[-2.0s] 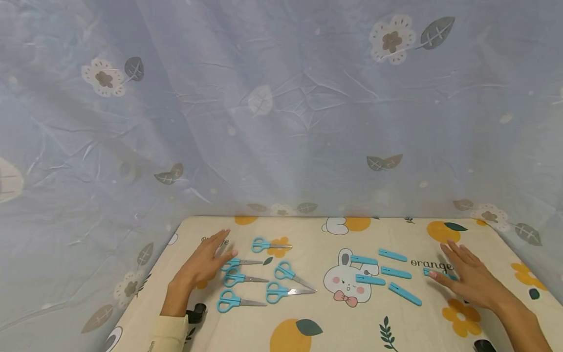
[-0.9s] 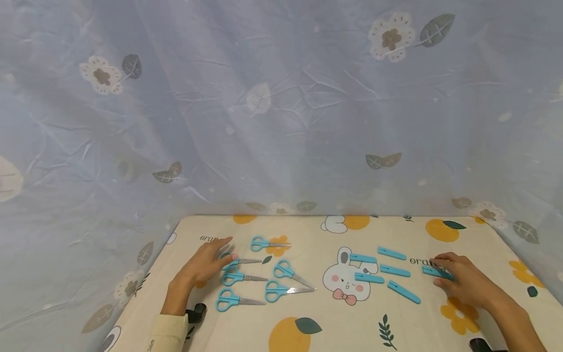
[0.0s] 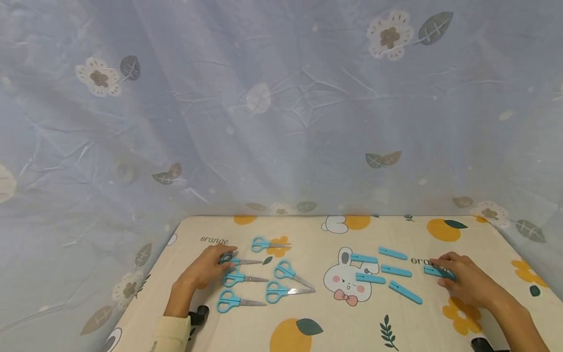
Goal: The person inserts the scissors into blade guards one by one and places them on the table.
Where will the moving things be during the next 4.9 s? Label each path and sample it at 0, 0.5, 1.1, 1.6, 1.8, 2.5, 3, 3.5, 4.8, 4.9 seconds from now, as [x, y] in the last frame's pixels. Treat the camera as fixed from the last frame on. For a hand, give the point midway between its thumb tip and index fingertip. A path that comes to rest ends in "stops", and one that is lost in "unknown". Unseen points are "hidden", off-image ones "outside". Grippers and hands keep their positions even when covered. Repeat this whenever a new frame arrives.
blue blade guard: [439, 273] [439, 272] [439, 273] [438, 273] [438, 273] [436, 270] [436, 266] [433, 266] stops

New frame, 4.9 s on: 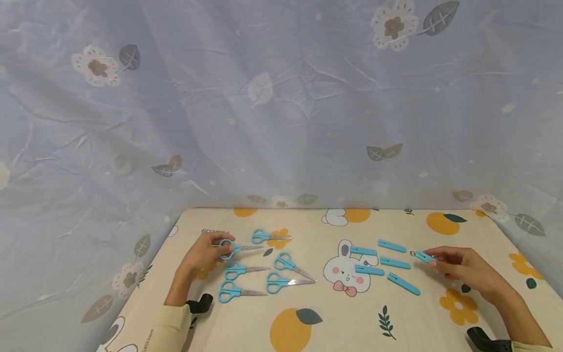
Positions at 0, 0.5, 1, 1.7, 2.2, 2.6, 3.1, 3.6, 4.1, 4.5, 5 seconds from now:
blue-handled scissors: [238, 249] [240, 245] [244, 243] [251, 243] [257, 243] [262, 242] [275, 244] [281, 244] [288, 245] [294, 244] [301, 245]
blue blade guard: [428, 258] [422, 261] [416, 260] [413, 260] [407, 260] [402, 260] [392, 262] [388, 259] [383, 259] [379, 258] [376, 260]
left hand: [234, 243] [234, 240] [239, 240] [246, 240] [253, 240] [258, 239] [268, 240] [274, 240] [281, 241] [287, 241] [293, 242]
right hand: [424, 257] [419, 257] [413, 258] [410, 258] [404, 258] [398, 259] [390, 259] [385, 256] [381, 256] [377, 256] [373, 257]

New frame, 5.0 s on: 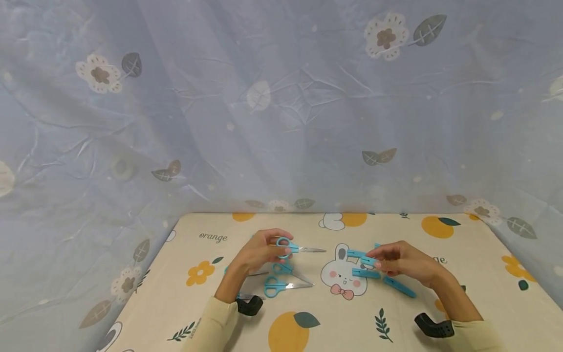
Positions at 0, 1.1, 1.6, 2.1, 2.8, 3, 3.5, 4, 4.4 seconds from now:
blue-handled scissors: [298, 248] [313, 252] [314, 251] [318, 251] [324, 255] stops
blue blade guard: [372, 262] [360, 260] [358, 259] [357, 259] [352, 258] [350, 258] stops
left hand: [291, 245] [305, 248] [306, 247] [310, 248] [317, 250] [318, 250] [319, 251] [318, 254] [320, 256]
right hand: [370, 259] [358, 258] [355, 257] [353, 256] [347, 256] [344, 256] stops

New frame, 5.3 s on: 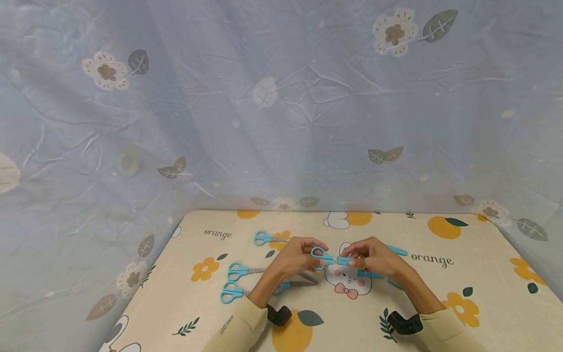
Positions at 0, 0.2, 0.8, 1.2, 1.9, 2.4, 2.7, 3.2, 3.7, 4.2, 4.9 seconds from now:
blue-handled scissors: [331, 259] [331, 259] [331, 260] [331, 261] [331, 269] [331, 276] [333, 285] [338, 298] [337, 304] [337, 309] [337, 309]
blue blade guard: [349, 261] [349, 261] [347, 263] [346, 265] [346, 272] [346, 279] [347, 288] [353, 300] [354, 307] [356, 312] [358, 313]
left hand: [324, 256] [324, 256] [324, 257] [326, 259] [326, 266] [326, 273] [328, 282] [328, 292] [326, 297] [322, 298] [289, 277]
right hand: [344, 258] [344, 260] [341, 260] [340, 262] [339, 268] [341, 276] [346, 284] [354, 296] [359, 305] [362, 309] [388, 285]

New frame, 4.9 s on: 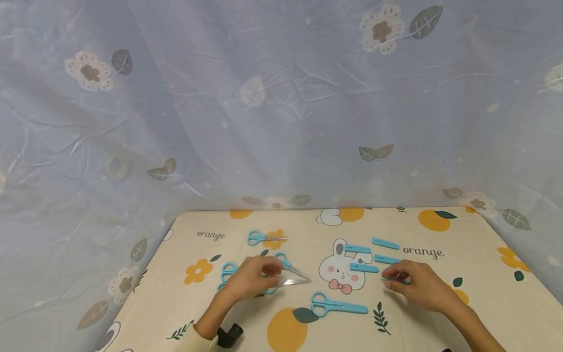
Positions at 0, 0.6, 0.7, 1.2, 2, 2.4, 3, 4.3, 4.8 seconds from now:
blue-handled scissors: [285, 282] [285, 282] [285, 282] [285, 282] [278, 286] [281, 284] [278, 284] [281, 278] [283, 268]
left hand: [283, 276] [279, 278] [279, 278] [280, 279] [279, 281] [278, 283] [277, 289] [282, 276] [282, 267]
right hand: [381, 280] [367, 269] [365, 268] [364, 267] [359, 266] [359, 269] [359, 273] [361, 267] [367, 267]

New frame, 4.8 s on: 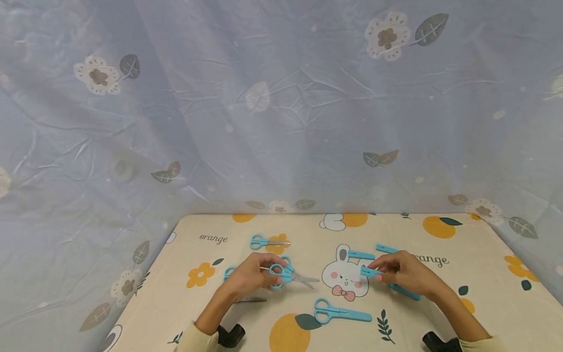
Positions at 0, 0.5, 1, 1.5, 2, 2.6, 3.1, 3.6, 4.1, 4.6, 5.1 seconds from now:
blue-handled scissors: [291, 277] [297, 272] [304, 266] [313, 262] [316, 262] [317, 262] [319, 263] [326, 262] stops
blue blade guard: [373, 273] [370, 273] [365, 273] [361, 268] [359, 266] [359, 267] [356, 267] [353, 266] [352, 266] [350, 265] [347, 267]
left hand: [284, 272] [289, 266] [297, 261] [304, 258] [308, 258] [308, 258] [312, 257] [318, 258] stops
right hand: [370, 273] [366, 272] [363, 271] [359, 267] [356, 264] [357, 265] [353, 265] [351, 264] [348, 264] [347, 264] [343, 265]

